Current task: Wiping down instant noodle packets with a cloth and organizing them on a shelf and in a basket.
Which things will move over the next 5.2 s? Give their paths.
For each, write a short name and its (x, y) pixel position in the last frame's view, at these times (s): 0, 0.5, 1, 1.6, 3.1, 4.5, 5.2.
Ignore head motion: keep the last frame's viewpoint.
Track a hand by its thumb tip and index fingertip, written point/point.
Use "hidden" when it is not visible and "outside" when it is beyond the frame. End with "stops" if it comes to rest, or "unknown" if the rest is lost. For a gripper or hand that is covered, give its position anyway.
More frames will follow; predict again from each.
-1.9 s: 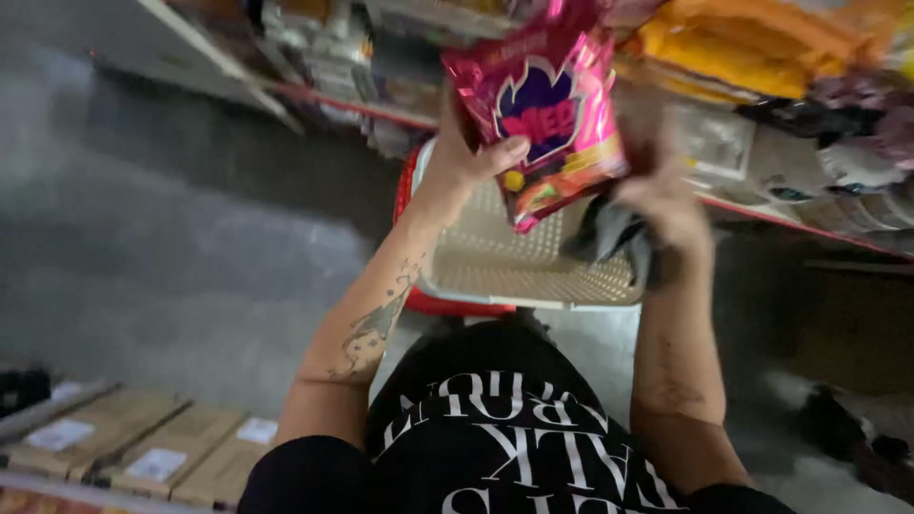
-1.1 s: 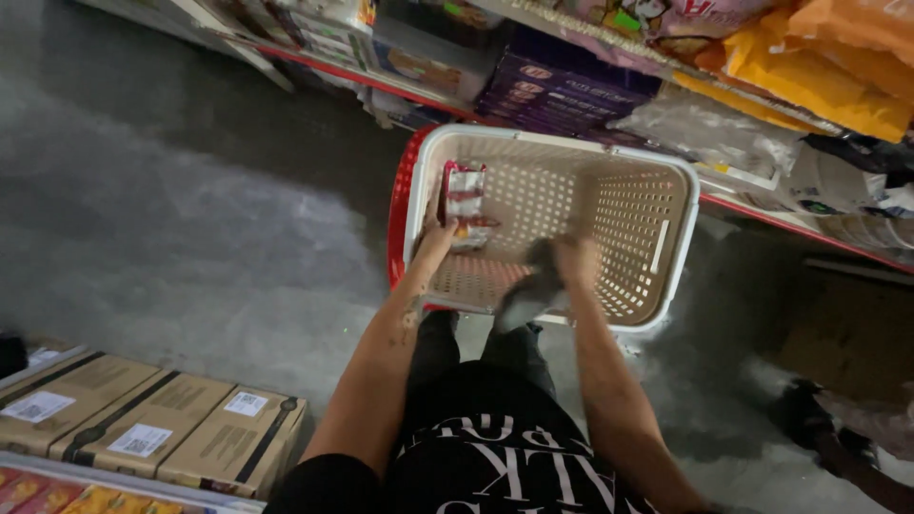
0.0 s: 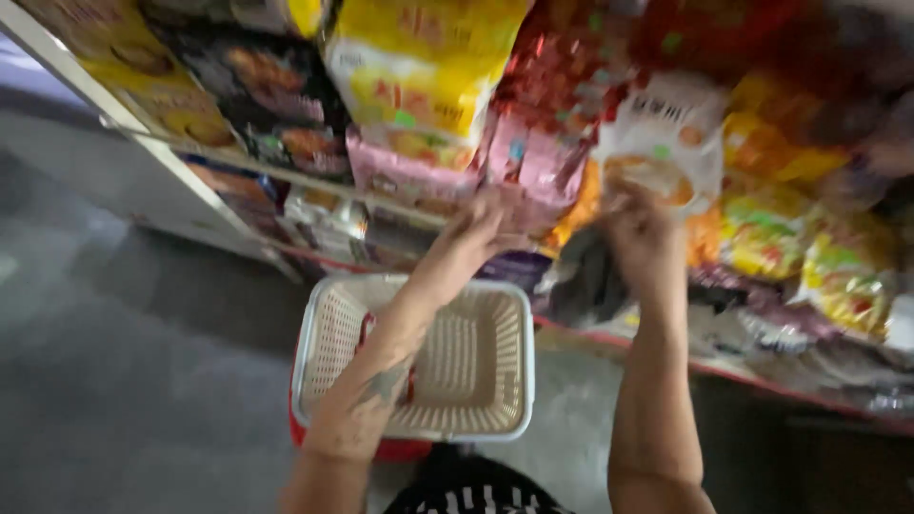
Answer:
gray cloth: (588, 278) (577, 158) (596, 190) (479, 429) hidden (556, 192) (552, 387)
bunch of red noodle packets: (560, 79) (534, 67) (570, 71) (430, 347) (371, 375) stops
bunch of small pink noodle packets: (536, 171) (536, 171) (536, 171) (536, 171) (530, 158) (521, 194) (501, 346)
left hand: (492, 212)/(515, 199) (505, 77)/(523, 82) (533, 99)/(537, 84) (404, 362)/(396, 329) (506, 214)/(513, 183) (488, 253)/(493, 244) (424, 382)/(427, 378)
right hand: (609, 213)/(611, 196) (605, 53)/(597, 54) (656, 106)/(667, 99) (472, 375)/(473, 350) (520, 239)/(527, 198) (580, 149)/(578, 142) (586, 332)/(597, 333)

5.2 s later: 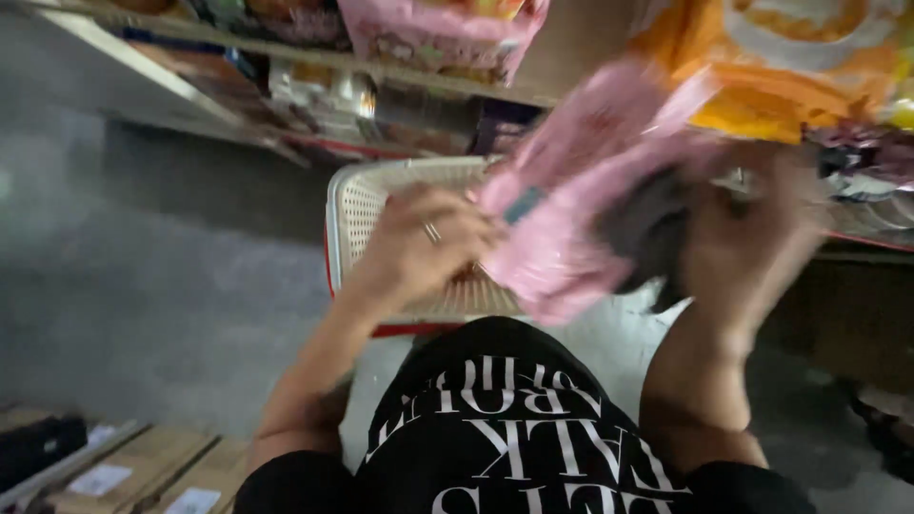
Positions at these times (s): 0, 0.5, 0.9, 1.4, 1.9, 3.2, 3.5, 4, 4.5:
gray cloth: (650, 236) (516, 234) (645, 37) outside outside (592, 303) (522, 290) (560, 132) outside
bunch of small pink noodle packets: (586, 193) (481, 216) (509, 226) stops
pink Buldak noodle multipack: outside outside outside outside outside (559, 151) (473, 204) (399, 215) (399, 215)
left hand: (487, 248)/(491, 244) (449, 233)/(448, 229) (572, 36)/outside outside outside (467, 235)/(498, 233) (439, 230)/(464, 255) (528, 71)/(547, 69) outside
right hand: (704, 160)/(723, 160) (519, 209)/(519, 206) outside outside outside (598, 267)/(627, 199) (505, 249)/(510, 217) (577, 62)/(582, 61) outside

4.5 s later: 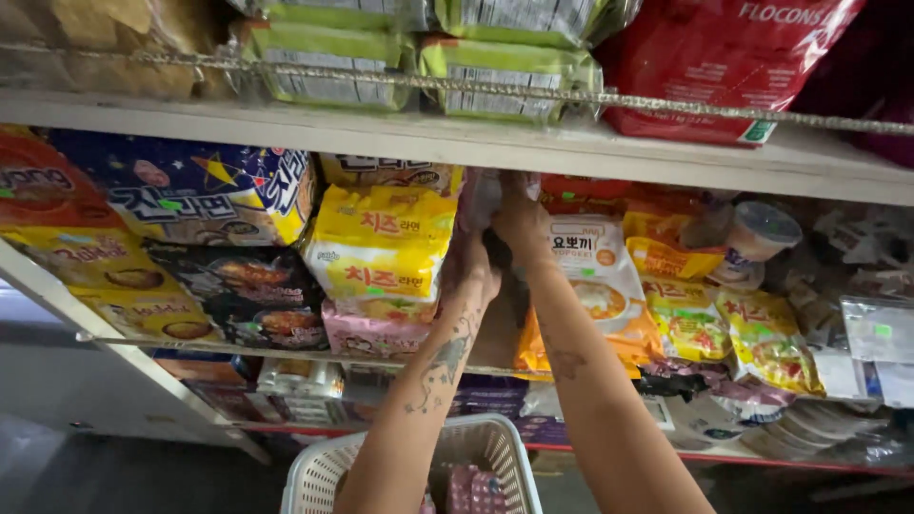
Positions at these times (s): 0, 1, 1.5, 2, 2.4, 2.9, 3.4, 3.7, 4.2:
gray cloth: (500, 251) (535, 271) (523, 417) outside (505, 480) (464, 255) (505, 269) (505, 286) hidden
pink Buldak noodle multipack: (488, 203) (515, 210) (612, 327) outside (448, 491) stops
pink Buldak noodle multipack: hidden hidden hidden hidden (478, 226) (479, 203) (484, 212) (482, 219) (493, 230)
left hand: (480, 222)/(468, 212) (504, 266)/(477, 238) (529, 380)/(514, 320) outside (448, 395)/(460, 382) (446, 229)/(458, 212) (444, 249)/(459, 239) (430, 257)/(455, 247) (450, 279)/(472, 275)
right hand: (499, 214)/(507, 167) (540, 210)/(564, 173) (610, 366)/(627, 340) outside/(513, 508) (481, 408)/(489, 408) (472, 209)/(478, 200) (455, 244)/(460, 245) (453, 263)/(460, 261) (476, 286)/(477, 288)

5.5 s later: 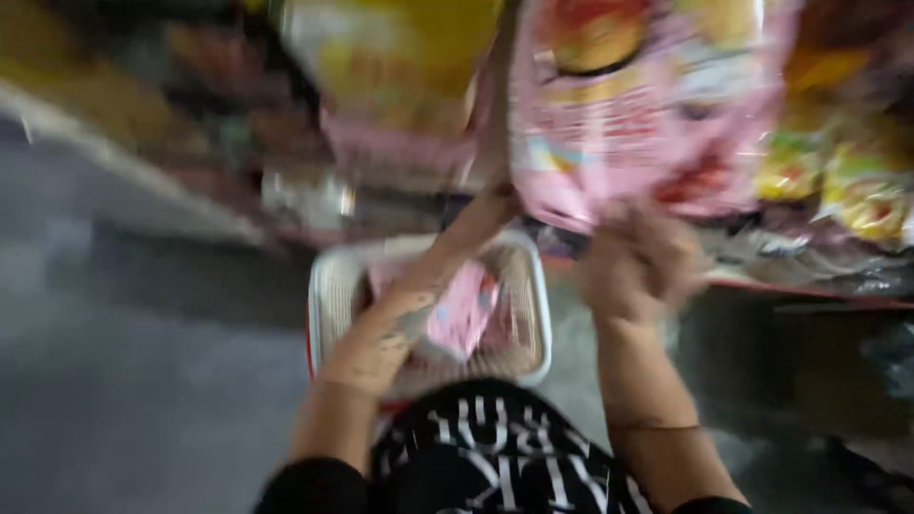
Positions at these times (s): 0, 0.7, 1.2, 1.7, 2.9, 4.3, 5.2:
gray cloth: hidden (406, 327) (547, 145) (509, 61) hidden (392, 272) (457, 321)
pink Buldak noodle multipack: (646, 103) (379, 312) (378, 289) (378, 289) (378, 289) (375, 301) (392, 285)
left hand: (528, 211)/(537, 181) (358, 350)/(347, 352) (505, 165)/(514, 117) (498, 68)/(487, 57) (512, 99)/(510, 68) (375, 328)/(371, 331) (361, 323)/(335, 311)
right hand: (624, 209)/(633, 221) (396, 290)/(399, 284) (543, 152)/(555, 149) (481, 100)/(487, 83) outside (398, 271)/(398, 255) (438, 299)/(445, 286)

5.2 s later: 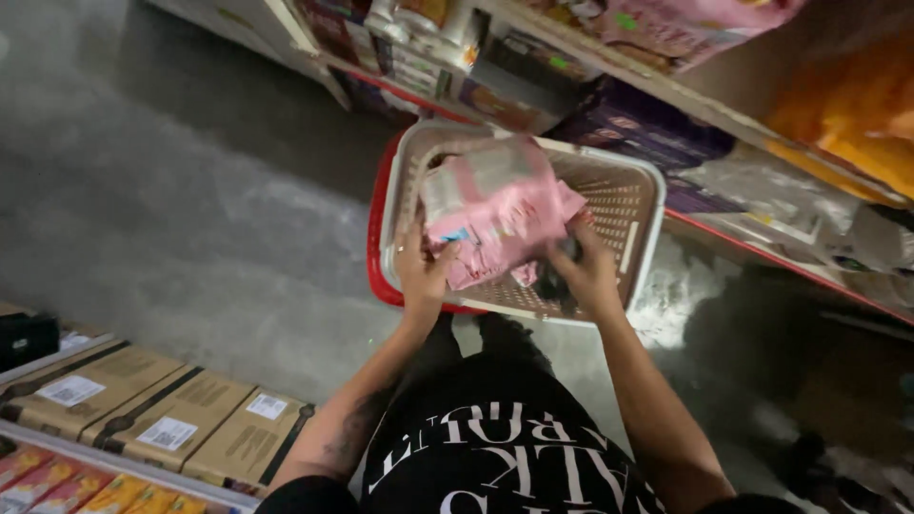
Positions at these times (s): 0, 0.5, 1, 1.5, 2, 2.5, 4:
gray cloth: (557, 278) (521, 207) (575, 197) (588, 201) (605, 206) (585, 224) (636, 274)
pink Buldak noodle multipack: (494, 208) (555, 246) (524, 245) (561, 233) (537, 244) (539, 249) (566, 240)
left hand: (451, 241)/(424, 215) (515, 255)/(515, 226) (500, 233)/(482, 202) (533, 244)/(515, 210) (525, 239)/(481, 184) (528, 223)/(509, 198) (509, 215)/(507, 200)
right hand: (546, 247)/(557, 233) (540, 245)/(542, 226) (615, 235)/(601, 229) (634, 206)/(622, 205) (593, 228)/(590, 213) (593, 208)/(603, 198) (646, 233)/(612, 221)

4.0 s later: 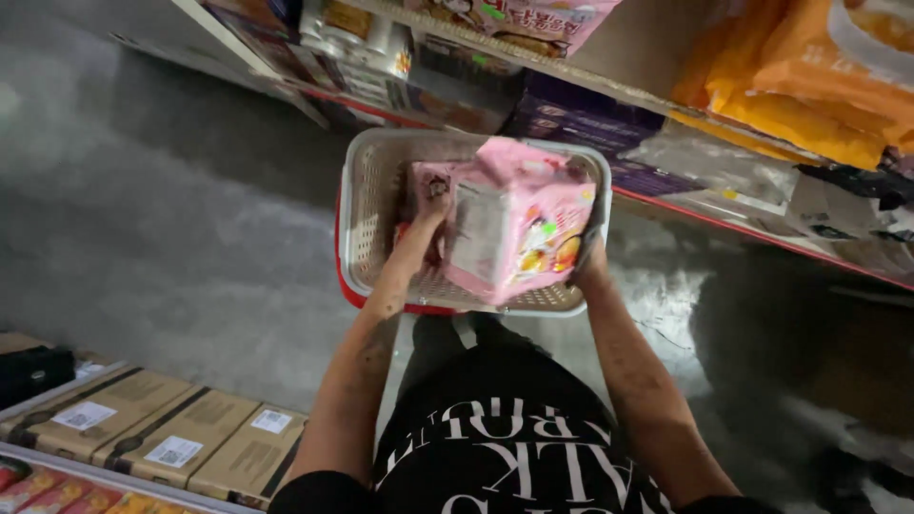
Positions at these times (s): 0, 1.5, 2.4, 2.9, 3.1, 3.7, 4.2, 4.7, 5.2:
gray cloth: (588, 246) (523, 173) (496, 170) (561, 235) (500, 324) (460, 189) (451, 159) (529, 274) (632, 176)
pink Buldak noodle multipack: (517, 221) (405, 122) (412, 198) (462, 198) (522, 216) (402, 148) (375, 150) (502, 146) (467, 120)
left hand: (451, 202)/(453, 189) (333, 180)/(367, 129) (306, 176)/(382, 126) (381, 158)/(444, 149) (414, 149)/(448, 142) (351, 138)/(428, 134) (357, 125)/(413, 120) (382, 120)/(414, 116) (383, 149)/(402, 115)
right hand: (592, 203)/(559, 196) (545, 95)/(552, 24) (482, 187)/(491, 89) (489, 144)/(498, 98) (483, 164)/(492, 114) (443, 193)/(434, 96) (465, 198)/(487, 98) (516, 166)/(516, 97) (538, 179)/(519, 129)

